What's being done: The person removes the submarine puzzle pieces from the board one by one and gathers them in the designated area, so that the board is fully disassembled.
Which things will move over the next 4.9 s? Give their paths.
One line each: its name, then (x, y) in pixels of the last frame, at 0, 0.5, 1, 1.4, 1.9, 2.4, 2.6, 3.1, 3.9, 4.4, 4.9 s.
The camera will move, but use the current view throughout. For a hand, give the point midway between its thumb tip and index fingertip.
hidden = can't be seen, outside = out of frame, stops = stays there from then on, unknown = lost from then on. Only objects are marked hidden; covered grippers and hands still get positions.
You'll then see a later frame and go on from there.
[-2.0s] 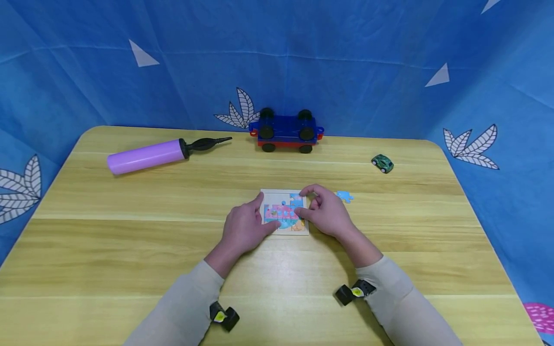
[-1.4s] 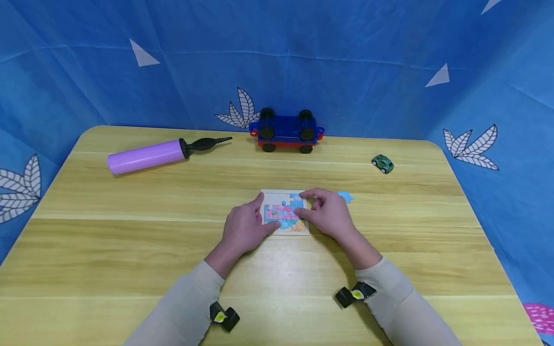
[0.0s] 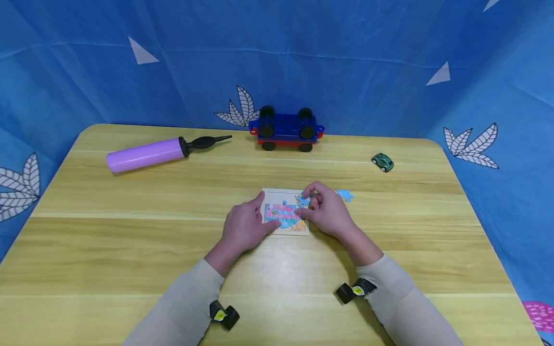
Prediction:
light blue corner puzzle piece: (302, 201) (304, 199) (303, 198) (303, 203) (328, 213) (351, 212) (359, 209) (362, 199) stops
right hand: (301, 204) (305, 199) (306, 199) (307, 204) (331, 214) (354, 213) (362, 209) (365, 199) (364, 197) stops

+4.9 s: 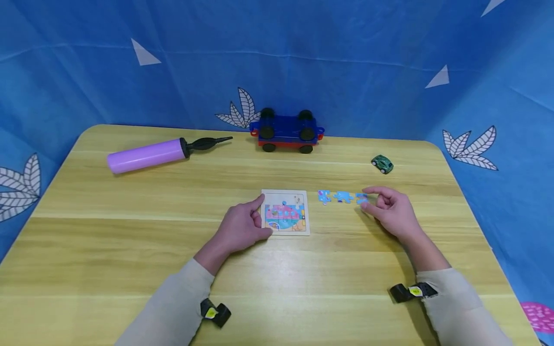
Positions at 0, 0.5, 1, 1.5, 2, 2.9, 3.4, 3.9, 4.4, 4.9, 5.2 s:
pink edge puzzle piece with porthole: (273, 211) (273, 211) (273, 211) (273, 211) (273, 211) (273, 212) (271, 214) (271, 215) (275, 213) (295, 215) (305, 217)
right hand: (362, 197) (337, 205) (310, 210) (284, 209) (279, 211) (279, 213) (278, 214) (276, 214) (279, 213) (296, 216) (308, 216)

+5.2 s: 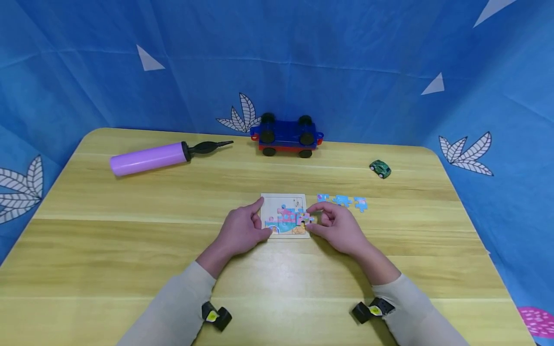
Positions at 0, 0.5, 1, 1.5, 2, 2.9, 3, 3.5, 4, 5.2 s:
pink edge puzzle piece with porthole: (305, 219) (322, 219) (327, 217) stops
right hand: (307, 219) (325, 219) (330, 217) (329, 217) (320, 216) (286, 214) (286, 215) (286, 217) (285, 217) (283, 221)

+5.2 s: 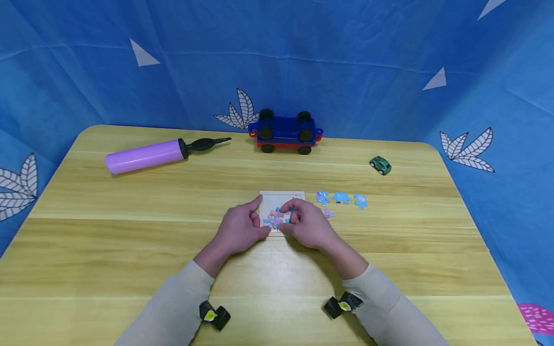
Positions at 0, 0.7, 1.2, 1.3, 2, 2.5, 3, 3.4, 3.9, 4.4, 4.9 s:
pink puzzle piece with tabs: (276, 218) (286, 221) (312, 220) (317, 221) (341, 216) stops
right hand: (282, 219) (289, 222) (315, 222) (321, 221) (344, 216) (346, 217) (347, 217) (346, 217) (320, 222) (299, 219) (293, 216)

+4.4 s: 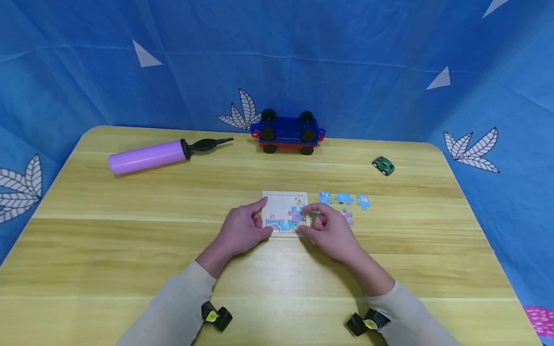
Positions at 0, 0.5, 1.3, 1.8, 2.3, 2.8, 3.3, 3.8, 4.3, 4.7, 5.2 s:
blue and pink edge puzzle piece: (297, 213) (297, 214) (297, 214) (297, 214) (296, 217) (293, 218) (291, 220) (302, 233) (333, 241) (353, 230) (364, 218)
right hand: (301, 220) (295, 217) (297, 216) (298, 217) (295, 217) (299, 220) (298, 222) (309, 236) (338, 243) (358, 232) (368, 220)

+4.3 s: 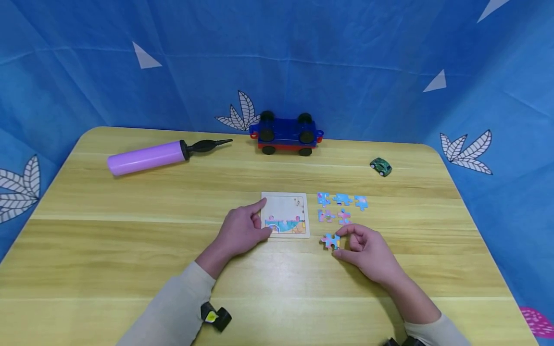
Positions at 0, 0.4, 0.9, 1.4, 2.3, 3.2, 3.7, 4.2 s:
blue and pink edge puzzle piece: (331, 241) (351, 230) (361, 219) stops
right hand: (336, 243) (356, 233) (365, 220) (366, 219) (361, 213) (303, 216) (279, 219) (276, 221)

